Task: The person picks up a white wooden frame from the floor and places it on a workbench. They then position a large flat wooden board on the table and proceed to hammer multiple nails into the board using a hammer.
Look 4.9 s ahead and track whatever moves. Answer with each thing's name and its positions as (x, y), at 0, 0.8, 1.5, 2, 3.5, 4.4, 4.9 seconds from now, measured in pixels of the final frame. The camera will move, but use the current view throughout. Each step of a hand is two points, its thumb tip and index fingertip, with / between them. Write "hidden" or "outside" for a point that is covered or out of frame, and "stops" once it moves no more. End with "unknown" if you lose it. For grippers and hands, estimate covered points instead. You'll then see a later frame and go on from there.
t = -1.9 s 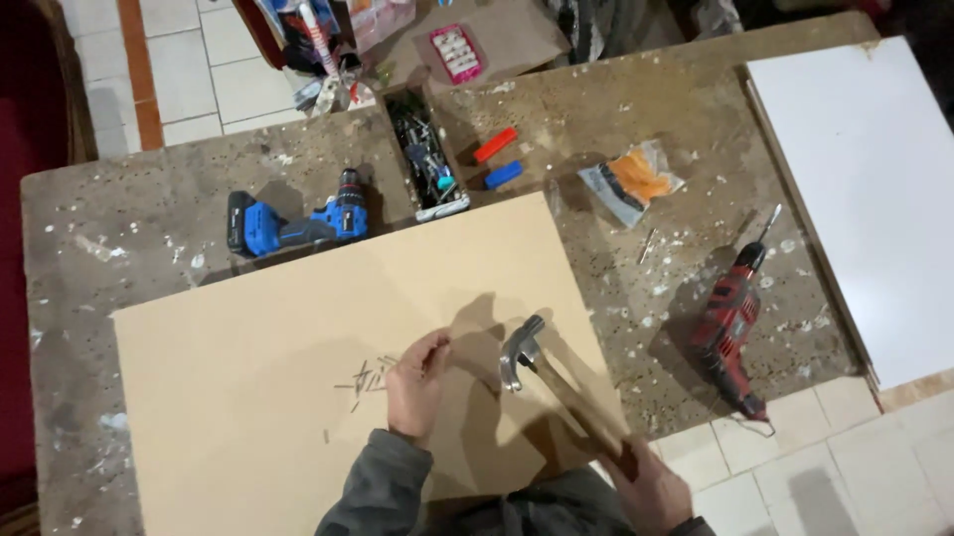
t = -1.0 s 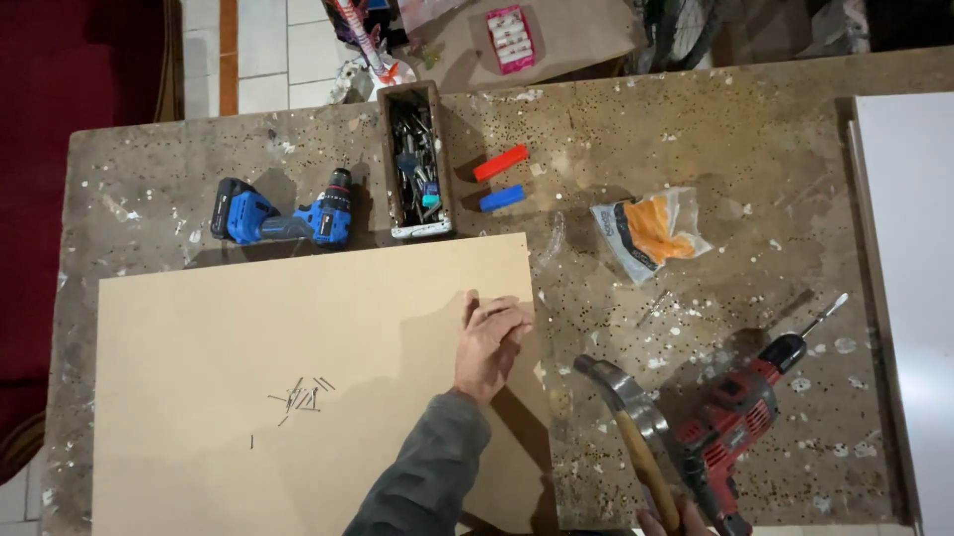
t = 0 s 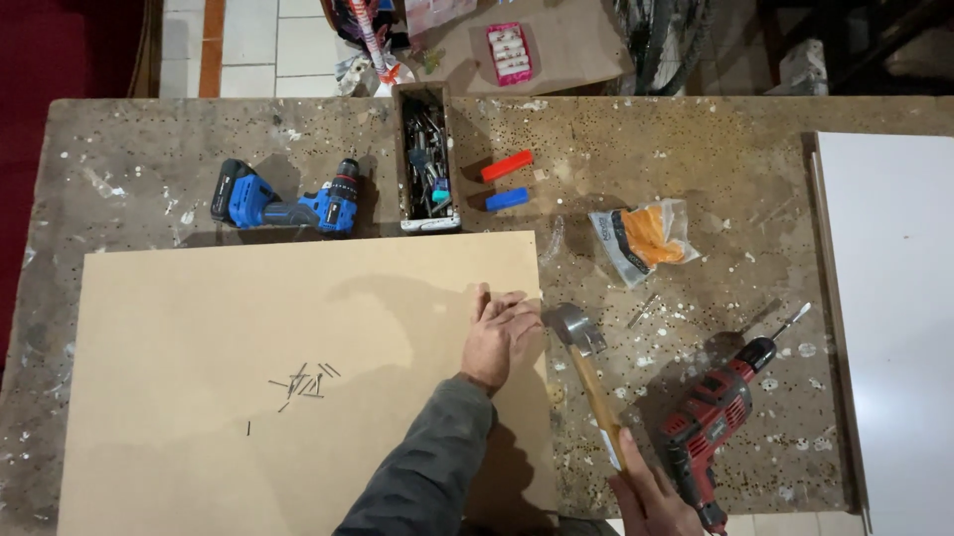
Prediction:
claw hammer with wooden handle: (596, 393) (595, 395) (596, 395) (588, 390) (599, 389) (587, 379) (560, 388)
left hand: (532, 330)/(536, 320) (531, 328)/(537, 320) (532, 328)/(538, 322) (529, 328)/(537, 321) (555, 352)/(523, 290) (559, 358)/(524, 295) (412, 400)/(403, 375)
right hand: (615, 484)/(623, 433) (618, 486)/(624, 429) (616, 482)/(621, 434) (614, 478)/(618, 425) (605, 455)/(616, 414) (598, 452)/(609, 410) unknown

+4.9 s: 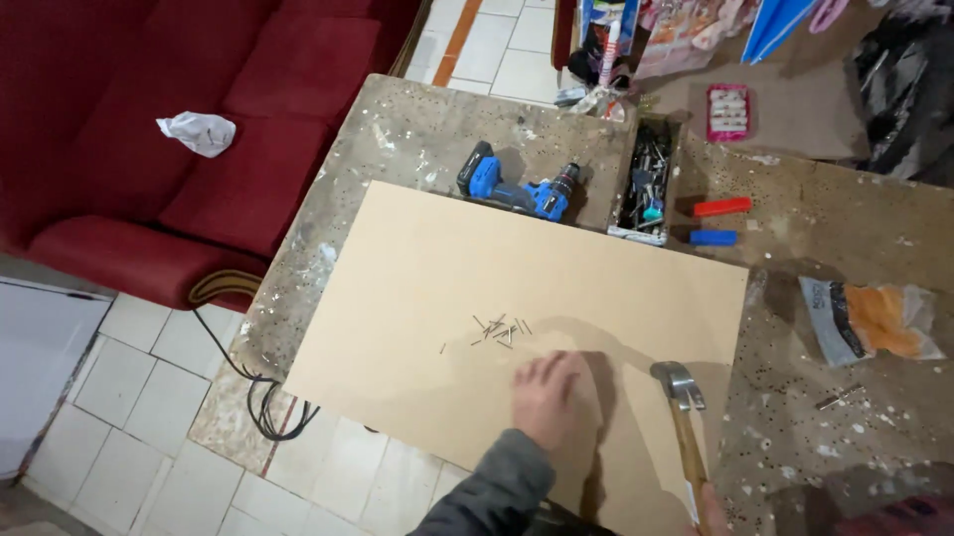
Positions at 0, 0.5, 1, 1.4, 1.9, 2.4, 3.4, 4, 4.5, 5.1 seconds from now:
claw hammer with wooden handle: (712, 426) (678, 428) (669, 462) outside outside outside (795, 508) (796, 510) (816, 507) (799, 511)
small metal nail: hidden hidden (566, 340) (697, 442) (718, 422) (716, 423) (734, 410) (733, 410) hidden hidden
left hand: (572, 382)/(571, 356) (529, 326)/(523, 313) (568, 347)/(569, 335) (695, 429)/(694, 425) (708, 425)/(715, 419) (706, 431)/(715, 422) (725, 420)/(730, 410) (720, 419)/(730, 412) (738, 434)/(725, 396) (735, 445)/(712, 376)

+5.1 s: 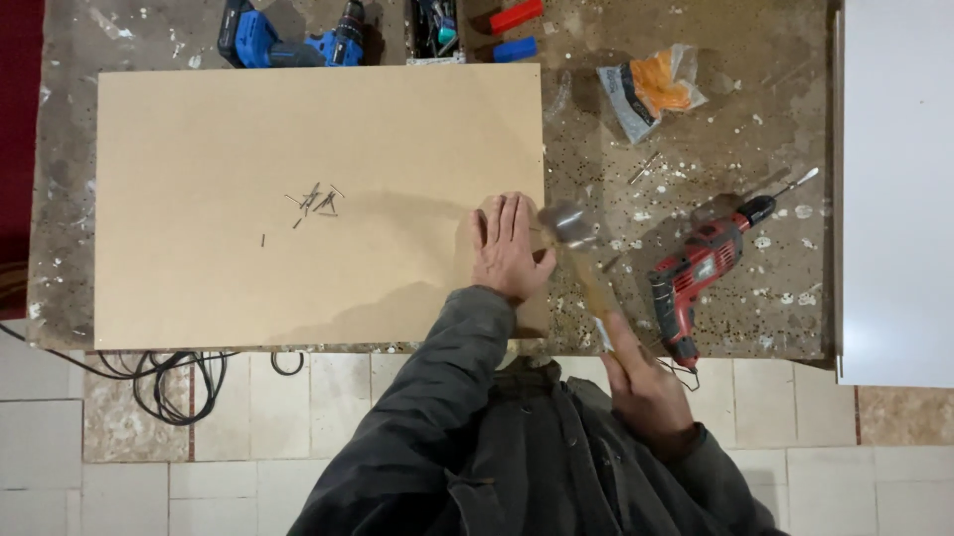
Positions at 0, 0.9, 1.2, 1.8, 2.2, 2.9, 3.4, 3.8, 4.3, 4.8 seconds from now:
claw hammer with wooden handle: (590, 278) (589, 273) (581, 280) (521, 252) (492, 243) (485, 264) (493, 349) (488, 400) (477, 408) (441, 420)
small metal nail: hidden hidden hidden hidden hidden (376, 250) (368, 347) (400, 348) stops
left hand: (550, 251)/(517, 196) (553, 251)/(520, 194) (557, 256)/(520, 199) (430, 269)/(419, 247) (355, 246)/(353, 232) (368, 266)/(373, 245) (365, 347)/(364, 336) (399, 345)/(396, 339) stops
right hand: (608, 358)/(621, 314) (606, 352)/(614, 308) (602, 356)/(608, 312) (541, 332)/(547, 281) (491, 319)/(513, 270) (487, 340)/(502, 296) (489, 425)/(510, 382) (489, 477)/(507, 432) (466, 480)/(498, 436) (437, 501)/(460, 452)

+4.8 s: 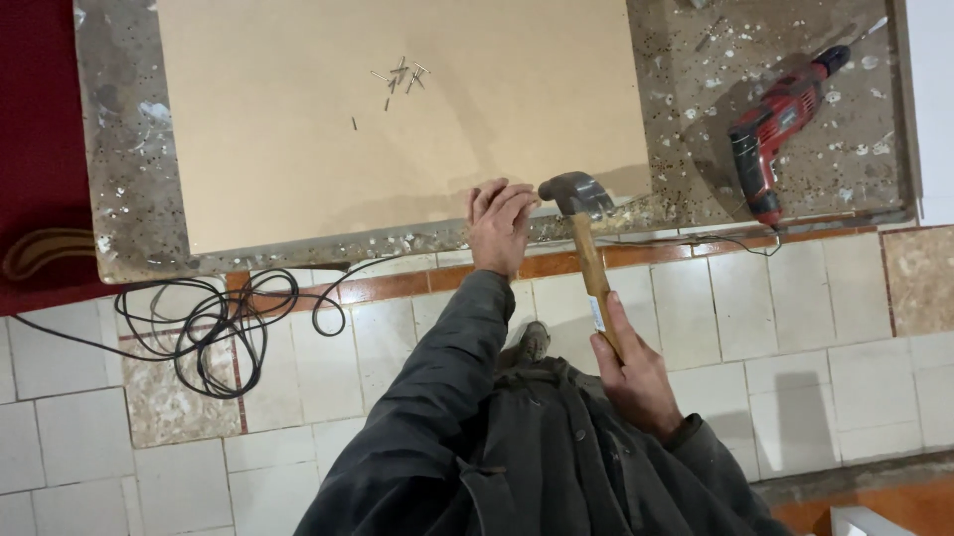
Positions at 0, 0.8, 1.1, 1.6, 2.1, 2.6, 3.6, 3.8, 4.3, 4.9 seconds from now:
claw hammer with wooden handle: (590, 261) (576, 255) (606, 253) (601, 238) (610, 249) (581, 232) (580, 230) (577, 228) (579, 225) (585, 246)
small metal nail: hidden hidden hidden hidden hidden hidden hidden hidden (425, 88) (476, 218)
left hand: (531, 207)/(531, 199) (530, 204)/(530, 197) (532, 210)/(526, 189) (529, 204)/(525, 190) (530, 202)/(524, 186) (524, 196)/(520, 181) (451, 112)/(445, 99) (450, 113)/(449, 102) (429, 121)/(430, 102) (472, 223)/(472, 218)
right hand: (594, 341)/(614, 290) (590, 335)/(606, 284) (609, 335)/(630, 287) (605, 324)/(622, 275) (609, 323)/(629, 278) (602, 312)/(615, 262) (575, 310)/(600, 263) (567, 310)/(595, 263) (569, 306)/(597, 260) (585, 302)/(600, 282)

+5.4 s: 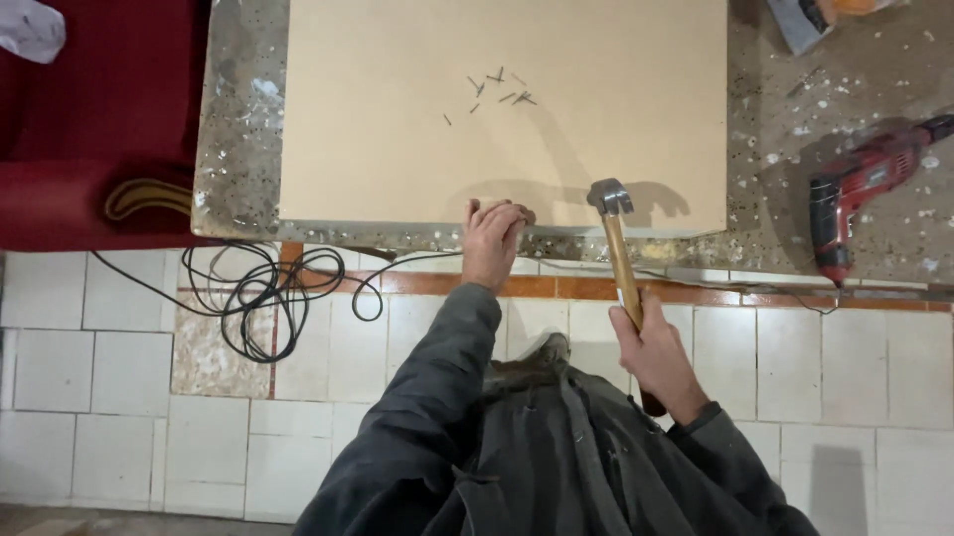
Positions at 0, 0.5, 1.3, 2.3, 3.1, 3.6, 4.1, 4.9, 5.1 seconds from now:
claw hammer with wooden handle: (623, 268) (642, 272) (547, 269) (556, 267) (544, 266) (556, 263) (569, 265) (571, 266) (566, 256)
left hand: (518, 221)/(524, 217) (500, 222)/(503, 215) (501, 226)/(505, 218) (514, 233)/(515, 226) (514, 235)/(513, 226) (515, 235)/(515, 225) (509, 234)/(504, 217) stops
right hand: (615, 313)/(632, 296) (620, 295)/(636, 284) (542, 294)/(550, 252) (549, 290)/(562, 247) (542, 290)/(551, 246) (546, 289)/(558, 245) (560, 293)/(570, 244) (556, 291)/(562, 264) (555, 283)/(565, 244)

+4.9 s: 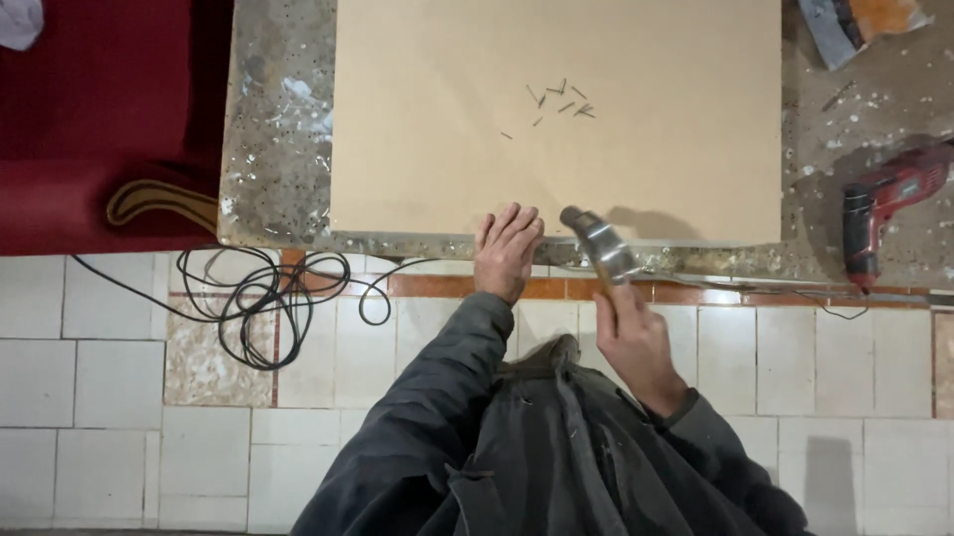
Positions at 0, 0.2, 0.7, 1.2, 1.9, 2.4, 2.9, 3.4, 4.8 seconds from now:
claw hammer with wooden handle: (613, 277) (607, 266) (604, 276) (635, 257) (636, 251) (631, 256) (614, 248) (561, 315) (519, 281)
left hand: (535, 240)/(538, 224) (533, 240)/(538, 226) (538, 240)/(538, 224) (561, 153)/(559, 142) (548, 125)/(541, 115) (542, 89)/(538, 84) (467, 224)/(465, 217) (468, 236)/(473, 229) (475, 242)/(475, 233)
right hand: (597, 302)/(605, 275) (596, 294)/(606, 254) (598, 296)/(611, 256) (627, 281)/(642, 240) (636, 280)/(640, 236) (631, 288)/(632, 238) (608, 276)/(621, 225) (556, 343)/(567, 294) (511, 306)/(520, 258)

